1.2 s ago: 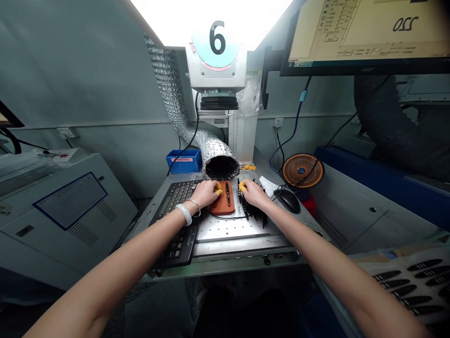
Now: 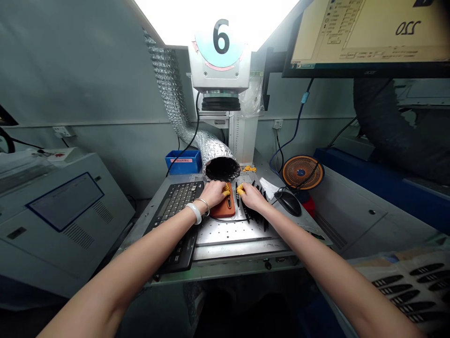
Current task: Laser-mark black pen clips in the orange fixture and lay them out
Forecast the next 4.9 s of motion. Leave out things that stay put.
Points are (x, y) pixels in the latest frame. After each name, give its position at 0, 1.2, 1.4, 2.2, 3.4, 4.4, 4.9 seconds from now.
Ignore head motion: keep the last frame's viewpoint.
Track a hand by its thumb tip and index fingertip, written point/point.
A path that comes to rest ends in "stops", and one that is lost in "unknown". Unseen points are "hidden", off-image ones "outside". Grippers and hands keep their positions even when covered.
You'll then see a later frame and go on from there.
black pen clip: (229, 197) hidden hidden hidden (243, 238) hidden hidden
black pen clip: (238, 194) (229, 198) (230, 197) (230, 199) (229, 195) stops
left hand: (227, 192)/(224, 193) (202, 194)/(201, 196) (199, 195)/(198, 196) (188, 196)/(187, 197) (228, 257)/(230, 264) unknown
right hand: (241, 191)/(240, 192) (232, 193)/(232, 192) (233, 193)/(232, 192) (232, 195)/(230, 194) (254, 236)/(249, 228) unknown

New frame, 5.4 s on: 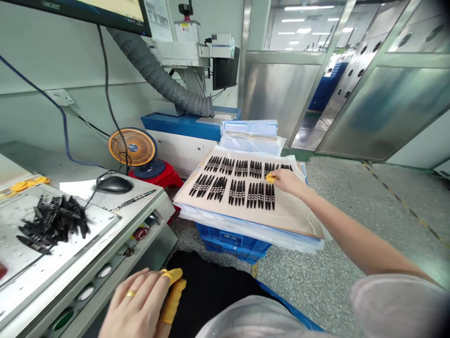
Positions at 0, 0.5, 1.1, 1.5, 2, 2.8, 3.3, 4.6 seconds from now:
black pen clip: hidden hidden hidden hidden (46, 226) hidden hidden (5, 245)
right hand: (272, 181)/(267, 181) (164, 209)/(160, 212) (65, 227)/(70, 219) (62, 226)/(68, 221) (53, 221)/(45, 221) (42, 253)/(42, 254) (34, 259)/(39, 260) (22, 239)/(19, 242)

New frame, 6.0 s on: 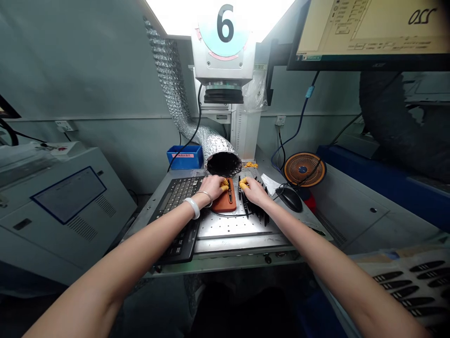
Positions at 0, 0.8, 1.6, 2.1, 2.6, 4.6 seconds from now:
black pen clip: (230, 192) hidden hidden (205, 227) hidden hidden
black pen clip: (240, 187) (230, 193) stops
left hand: (225, 187)/(224, 187) (209, 183)/(207, 184) (192, 182)/(193, 183) (212, 208)/(214, 212) (184, 187)/(189, 184) outside
right hand: (244, 185)/(241, 187) (233, 187)/(232, 188) (232, 191)/(231, 188) (244, 197)/(238, 195) (271, 220)/(261, 218) unknown

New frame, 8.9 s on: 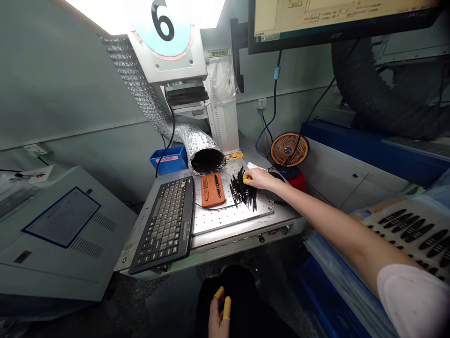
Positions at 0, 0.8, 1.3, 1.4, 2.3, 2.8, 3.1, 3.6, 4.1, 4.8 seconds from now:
black pen clip: hidden (240, 181) (227, 221) (227, 224) (235, 215) (230, 179) (226, 180) (219, 187) (218, 187) (220, 183)
left hand: (224, 300)/(220, 290) (245, 273)/(244, 258) (224, 236)/(226, 227) (224, 235)/(227, 227) (218, 212)/(220, 206) (214, 184)/(213, 185) (214, 180)/(212, 182) (195, 187)/(192, 191) (188, 191)/(186, 194) (176, 187)/(180, 186)
right hand: (249, 181)/(248, 182) (242, 182)/(238, 179) (229, 222)/(224, 219) (229, 223)/(226, 221) (228, 210)/(229, 210) (234, 181)/(233, 182) (230, 179)/(228, 180) (221, 181)/(220, 181) (220, 183)/(219, 183) (226, 184)/(223, 181)

